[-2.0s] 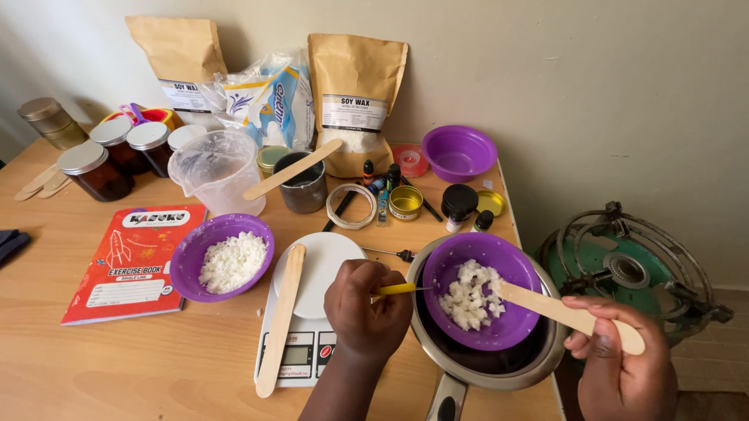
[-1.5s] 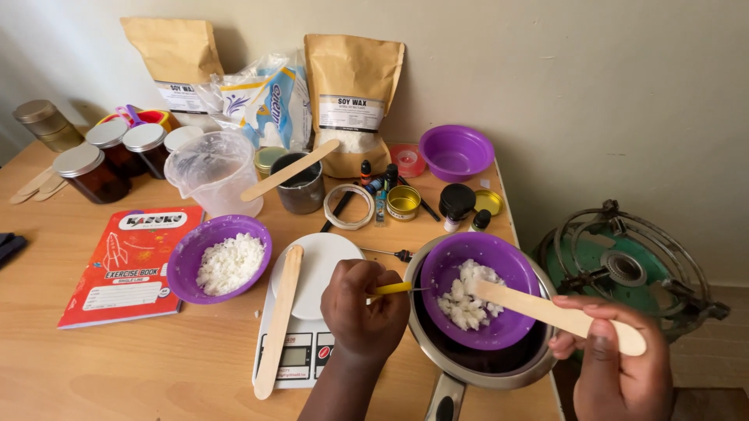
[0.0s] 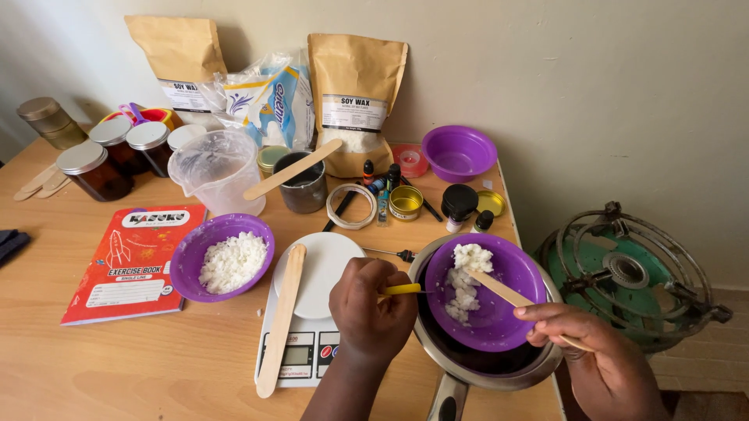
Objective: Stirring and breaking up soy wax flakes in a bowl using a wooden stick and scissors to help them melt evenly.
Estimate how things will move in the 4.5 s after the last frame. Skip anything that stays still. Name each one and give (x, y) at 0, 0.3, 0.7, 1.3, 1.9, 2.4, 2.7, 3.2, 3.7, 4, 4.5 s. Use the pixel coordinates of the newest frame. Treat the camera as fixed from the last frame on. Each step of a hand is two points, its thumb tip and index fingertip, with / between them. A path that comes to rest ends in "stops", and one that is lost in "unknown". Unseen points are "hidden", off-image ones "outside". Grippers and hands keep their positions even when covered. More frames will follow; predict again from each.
wooden stirring stick: (529, 308) (545, 302) (537, 306) (578, 314) (566, 324) (563, 301) (551, 315) (610, 312) (586, 312) (580, 313) (578, 320)
yellow-handled scissors: (404, 289) (405, 289) (405, 290) (405, 289) (405, 291) (401, 287) (397, 284) (399, 286) (419, 293) (414, 288) (375, 287)
purple bowl of wax flakes: (486, 292) (487, 292) (486, 293) (485, 293) (488, 292) (485, 299) (484, 300) (487, 296) (496, 297) (496, 297) (488, 308)
left hand: (384, 273)/(389, 272) (386, 275)/(390, 275) (387, 274)/(391, 277) (388, 277)/(392, 273) (389, 277)/(392, 276) (384, 273)/(387, 270) (375, 271)/(382, 271) (372, 273)/(381, 269) (410, 267)/(403, 268) (401, 271)/(398, 267) (365, 258)/(341, 251)
right hand: (586, 351)/(541, 331) (599, 310)/(588, 302) (591, 303)/(583, 298) (631, 318)/(627, 311) (600, 327)/(586, 321) (609, 311)/(589, 305) (583, 323)/(559, 320) (652, 322)/(632, 317) (618, 321)/(599, 311) (612, 319)/(594, 315) (613, 332)/(592, 322)

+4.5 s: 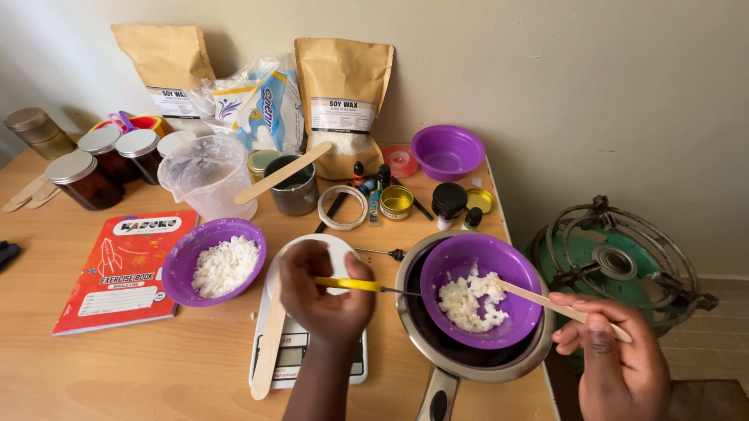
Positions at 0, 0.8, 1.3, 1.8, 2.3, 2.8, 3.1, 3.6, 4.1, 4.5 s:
wooden stirring stick: (562, 310) (564, 339) (568, 339) (558, 336) (557, 331) (545, 335) (518, 348) (551, 344) (557, 345) (561, 340)
yellow-handled scissors: (364, 285) (294, 276) (325, 266) (317, 271) stops
purple bowl of wax flakes: (481, 291) (481, 291) (481, 291) (468, 306) (465, 305) (463, 305) (463, 306) (468, 296) (476, 299) (467, 298)
wooden stirring stick: (273, 324) (282, 381) (263, 335) stops
left hand: (352, 257)/(328, 250) (269, 300)/(258, 288) (321, 264)/(297, 236) (412, 333)/(424, 318) (414, 327)/(424, 318) (417, 332)/(422, 320) (420, 336)/(425, 323) (420, 323)/(422, 300) (451, 249)/(436, 215) (437, 265)/(428, 213)
right hand: (594, 320)/(575, 312) (606, 352)/(586, 344) (608, 356)/(587, 346) (601, 355)/(579, 343) (602, 348)/(579, 339) (595, 360)/(571, 347) (562, 365)/(536, 353) (606, 355)/(578, 352) (614, 353)/(588, 349) (618, 350)/(590, 344)

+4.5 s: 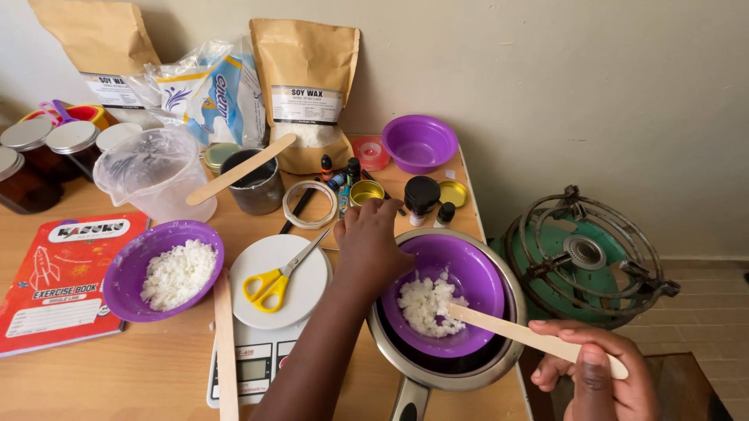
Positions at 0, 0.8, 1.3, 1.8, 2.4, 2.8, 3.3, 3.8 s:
wooden stirring stick: (536, 340) (539, 338) (518, 340) (509, 340) (524, 323) (512, 350) (521, 337) (534, 336)
left hand: (410, 263)/(401, 208) (410, 333)/(400, 341) (406, 333)/(394, 341) (413, 337)/(399, 342) (420, 336)/(406, 340) (422, 332)/(406, 341) (389, 324)/(407, 298) (349, 282)/(358, 260)
right hand: (593, 351)/(565, 344) (598, 348)/(571, 345) (570, 340)/(544, 341) (563, 340)/(537, 342) (592, 326)/(569, 322) (564, 350)/(538, 347) (563, 347)/(538, 333) (589, 340)/(559, 333)

